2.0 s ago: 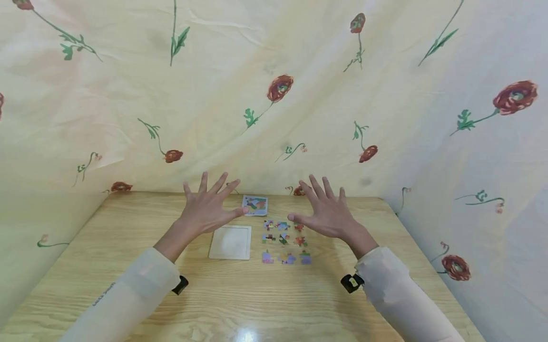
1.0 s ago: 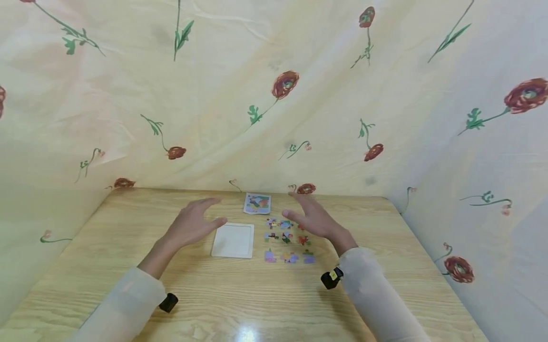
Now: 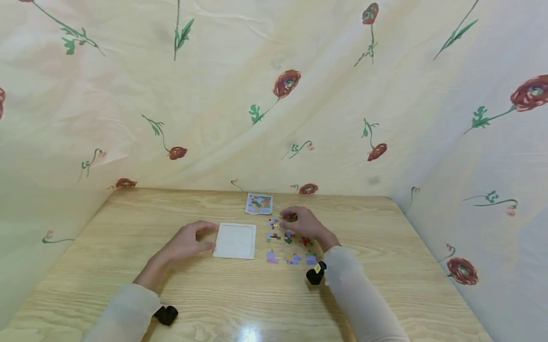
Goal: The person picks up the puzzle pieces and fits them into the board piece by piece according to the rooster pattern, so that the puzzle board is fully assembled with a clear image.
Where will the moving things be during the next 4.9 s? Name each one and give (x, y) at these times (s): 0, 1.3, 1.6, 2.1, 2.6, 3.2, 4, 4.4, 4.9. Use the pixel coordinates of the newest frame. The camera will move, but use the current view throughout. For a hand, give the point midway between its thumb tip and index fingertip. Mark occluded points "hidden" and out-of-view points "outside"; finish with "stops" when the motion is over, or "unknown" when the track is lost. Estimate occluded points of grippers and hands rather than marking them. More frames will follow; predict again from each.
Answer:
rooster head corner puzzle piece: (274, 223) (266, 224) (255, 225) (241, 226) (233, 227) stops
right hand: (288, 220) (278, 224) (268, 224) (254, 226) (246, 228) (244, 228) (278, 221) (299, 223) (298, 225)

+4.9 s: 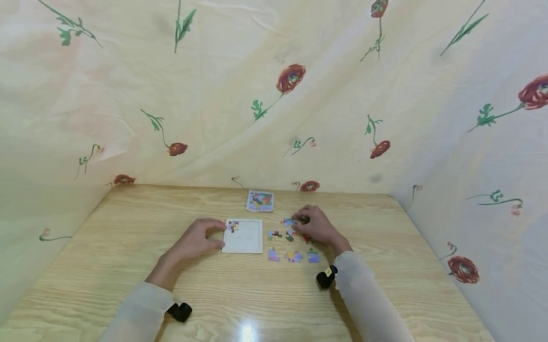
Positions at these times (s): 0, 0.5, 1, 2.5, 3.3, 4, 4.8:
blue sky edge puzzle piece: (289, 222) (288, 221) (276, 218) (245, 225) stops
right hand: (300, 224) (300, 222) (287, 220) (257, 226) (255, 225) (269, 221) (316, 220)

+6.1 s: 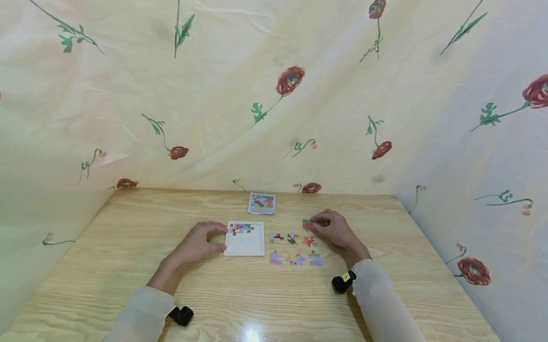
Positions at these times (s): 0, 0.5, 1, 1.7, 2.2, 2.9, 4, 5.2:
green and red corner puzzle piece: (307, 224) (298, 223) (286, 222) (268, 224) (258, 226) stops
right hand: (319, 225) (309, 223) (297, 222) (279, 224) (271, 226) (268, 228) (267, 228) (287, 238)

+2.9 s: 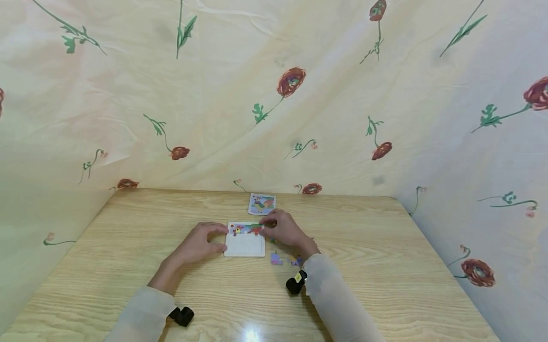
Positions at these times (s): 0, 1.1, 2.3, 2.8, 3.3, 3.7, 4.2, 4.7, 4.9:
rooster chest edge puzzle piece: hidden hidden (278, 238) (278, 239) (274, 236) (261, 234) (247, 235) (240, 238) (239, 239)
right hand: (268, 229) (267, 229) (287, 239) (288, 240) (284, 237) (272, 234) (258, 235) (252, 238) (250, 237)

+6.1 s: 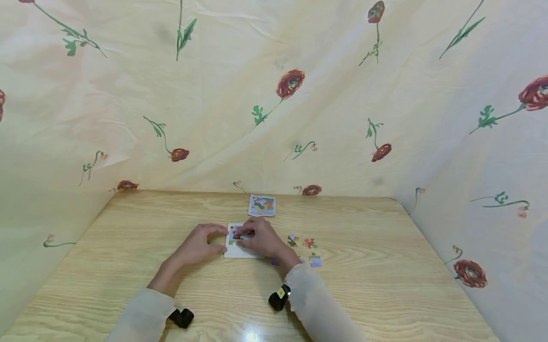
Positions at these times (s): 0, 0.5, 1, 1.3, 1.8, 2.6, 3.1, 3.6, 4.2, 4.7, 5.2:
right hand: (245, 239) (242, 241) (242, 241) (240, 240) (240, 241) (241, 242) (248, 236) (284, 230) (305, 235) (305, 242) (304, 242)

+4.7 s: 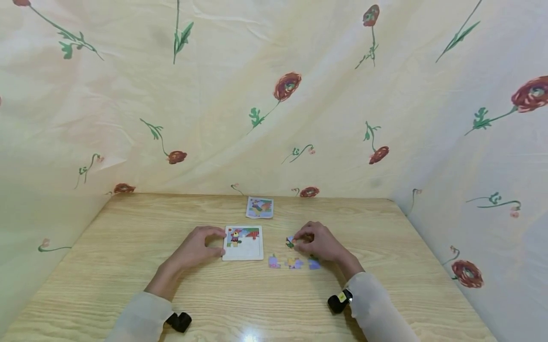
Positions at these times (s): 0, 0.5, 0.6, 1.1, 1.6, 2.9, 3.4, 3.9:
green wing center puzzle piece: (291, 242) (290, 241) (286, 241) (268, 238) (253, 239) (243, 242) stops
right hand: (302, 244) (301, 244) (299, 243) (281, 240) (266, 240) (254, 242) stops

